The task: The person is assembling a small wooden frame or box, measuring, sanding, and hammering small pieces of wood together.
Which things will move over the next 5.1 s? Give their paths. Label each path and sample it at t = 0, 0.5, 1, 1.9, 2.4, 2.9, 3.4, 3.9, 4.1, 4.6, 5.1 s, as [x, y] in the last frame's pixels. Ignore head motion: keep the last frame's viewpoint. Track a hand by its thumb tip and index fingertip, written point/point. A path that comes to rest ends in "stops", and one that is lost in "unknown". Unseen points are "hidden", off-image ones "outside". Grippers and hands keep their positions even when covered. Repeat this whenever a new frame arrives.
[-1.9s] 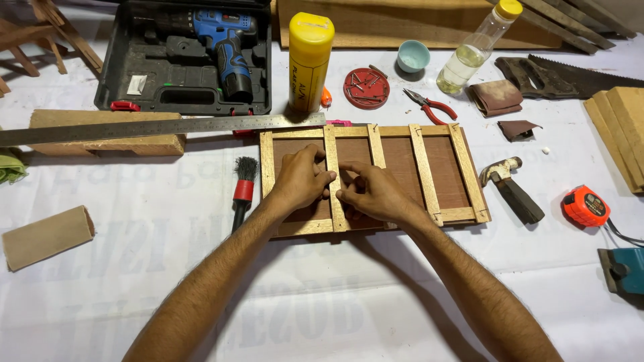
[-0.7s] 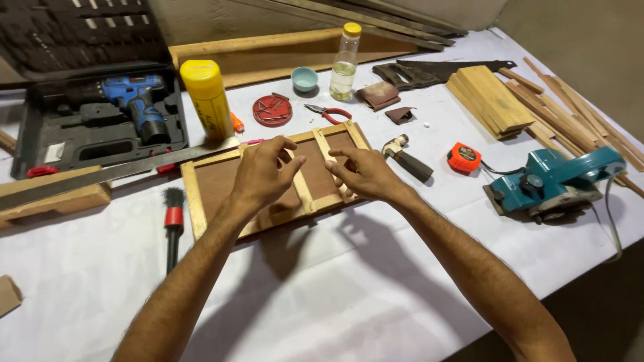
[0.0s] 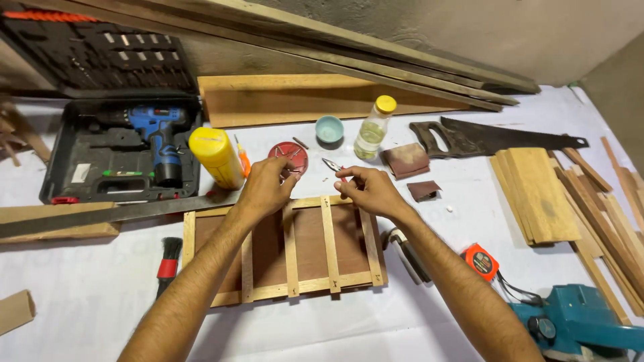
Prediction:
claw hammer with black handle: [406, 253] [406, 253] [406, 253] [406, 253] [406, 253] [414, 239] [427, 212] [312, 202] [286, 200] [270, 205] [266, 206]
short light wooden slat: [247, 261] [247, 261] [247, 261] [247, 261] [247, 261] [247, 261] [247, 261] [247, 261] [247, 261] [247, 261] [227, 255]
small metal nail: hidden hidden hidden hidden hidden hidden [386, 198] [231, 206] [209, 209] hidden hidden
left hand: [299, 177]/[292, 171] [272, 167]/[274, 163] [278, 171]/[274, 168] [267, 177]/[274, 159] [349, 169]/[348, 171] [415, 209]/[415, 207] [377, 198]/[383, 192] [240, 208]/[244, 206] [221, 211]/[222, 209] [227, 209]/[228, 206] [227, 208]/[227, 205]
right hand: [337, 186]/[338, 177] [309, 171]/[306, 163] [297, 175]/[295, 171] [284, 167]/[291, 167] [375, 173]/[373, 175] [406, 260]/[418, 233] [417, 222]/[419, 223] [315, 211]/[306, 206] [289, 214]/[282, 209] [274, 221]/[272, 219] [269, 222]/[270, 221]

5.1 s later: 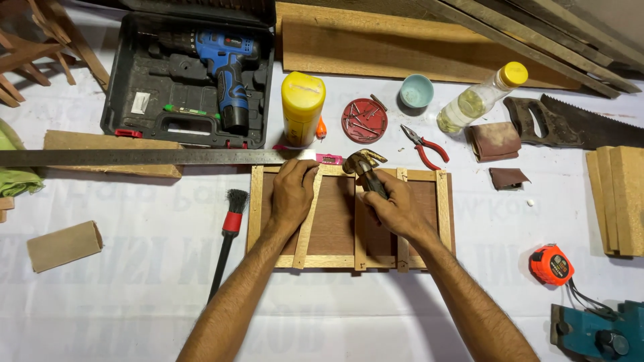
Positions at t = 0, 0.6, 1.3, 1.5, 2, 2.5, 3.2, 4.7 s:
claw hammer with black handle: [370, 179] [358, 175] [337, 181] [340, 179] [339, 179] [349, 177] [522, 230] [531, 247]
short light wooden slat: [308, 217] [308, 216] [310, 217] [310, 219] [311, 220] [310, 221] [365, 246] [325, 224]
left hand: [315, 168]/[315, 164] [312, 169]/[310, 163] [312, 172]/[310, 165] [306, 172]/[308, 167] [310, 172]/[311, 166] [314, 170]/[311, 167] [520, 238]/[524, 211] [311, 279]/[312, 251]
right hand: [365, 195]/[363, 193] [355, 191]/[351, 185] [334, 195]/[336, 179] [336, 196]/[341, 183] [335, 194]/[332, 175] [343, 189]/[346, 179] [520, 240]/[531, 233] [326, 291]/[330, 261]

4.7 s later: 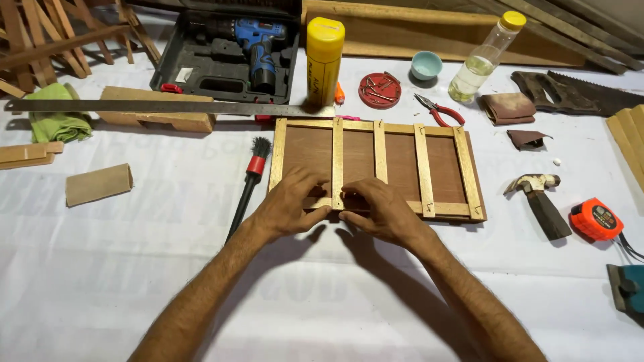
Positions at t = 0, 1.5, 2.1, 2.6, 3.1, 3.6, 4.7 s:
left hand: [327, 207]/[327, 180] [340, 190]/[338, 166] [367, 105]/[366, 93] [366, 108]/[368, 100] [361, 100]/[368, 86] [367, 102]/[368, 92] [480, 116]/[478, 121]
right hand: [340, 217]/[343, 190] [372, 192]/[375, 172] [397, 103]/[398, 101] [378, 103]/[384, 104] [380, 105]/[388, 106] [380, 104]/[384, 104] [488, 123]/[489, 121]

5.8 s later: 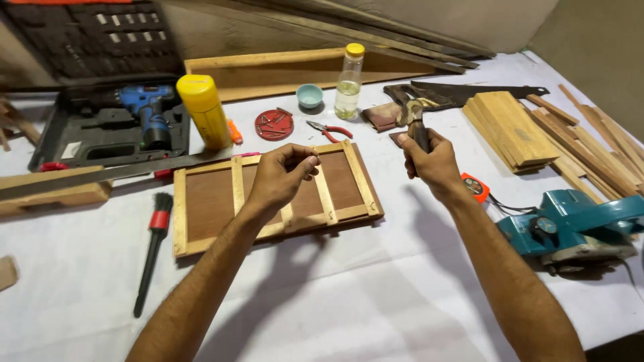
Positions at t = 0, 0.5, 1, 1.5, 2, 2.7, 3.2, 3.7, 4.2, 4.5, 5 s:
claw hammer with black handle: [417, 129] [277, 177] [260, 191] [253, 194] [251, 195] [251, 197] [250, 198] [249, 198] [253, 197] [247, 220] [249, 236]
small metal nail: [315, 156] [220, 232] [238, 243] [239, 246] [237, 237] [239, 240] stops
left hand: [315, 160]/[316, 159] [218, 233]/[220, 231] [237, 253]/[233, 247] [237, 252]/[232, 248] [231, 239]/[234, 237] [233, 243]/[235, 240] [239, 246]/[239, 243] stops
right hand: [401, 138]/[405, 147] [257, 201]/[271, 185] [250, 220]/[262, 196] [243, 227]/[259, 199] [243, 227]/[260, 203] [245, 227]/[259, 201] [244, 227]/[258, 203] [245, 226]/[259, 201] [249, 210]/[264, 206] [246, 233]/[256, 228] [252, 244]/[261, 240]

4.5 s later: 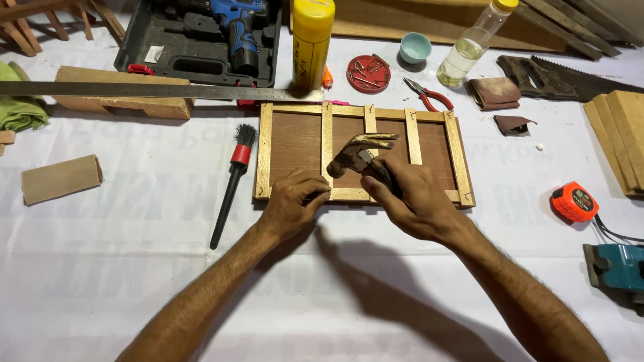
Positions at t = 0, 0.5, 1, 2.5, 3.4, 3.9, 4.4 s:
claw hammer with black handle: [375, 169] [363, 187] [371, 176] [516, 206] stops
orange tape measure: [575, 202] [575, 202] [575, 202] [575, 202] [535, 163] [419, 162] [432, 172]
left hand: [327, 196]/[327, 192] [328, 196]/[328, 192] [326, 195]/[327, 190] [534, 176]/[528, 169] [506, 147]/[496, 138] [377, 165]/[366, 162] [346, 168]/[337, 163]
right hand: [365, 183]/[371, 180] [359, 196]/[364, 194] [362, 191]/[367, 190] [525, 214]/[541, 203] [527, 164]/[541, 141] [406, 173]/[406, 147] [420, 175]/[417, 166]

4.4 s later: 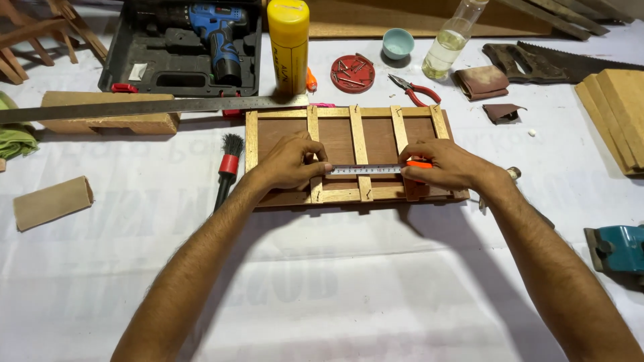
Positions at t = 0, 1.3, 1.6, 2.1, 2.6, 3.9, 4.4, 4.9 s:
orange tape measure: [419, 168] [418, 161] [411, 118] [407, 109] [410, 117] [565, 158] [568, 180] [572, 210]
left hand: [331, 170]/[323, 165] [330, 163]/[322, 158] [328, 125]/[320, 123] [325, 120]/[319, 119] [324, 123]/[318, 121] [522, 150]/[531, 145] [507, 135]/[511, 121] [319, 118]/[313, 97]
right hand: [406, 172]/[404, 162] [406, 163]/[404, 156] [401, 129]/[399, 122] [397, 120]/[394, 119] [397, 128]/[395, 120] [527, 160]/[554, 141] [519, 152]/[550, 126] [342, 119]/[355, 75]

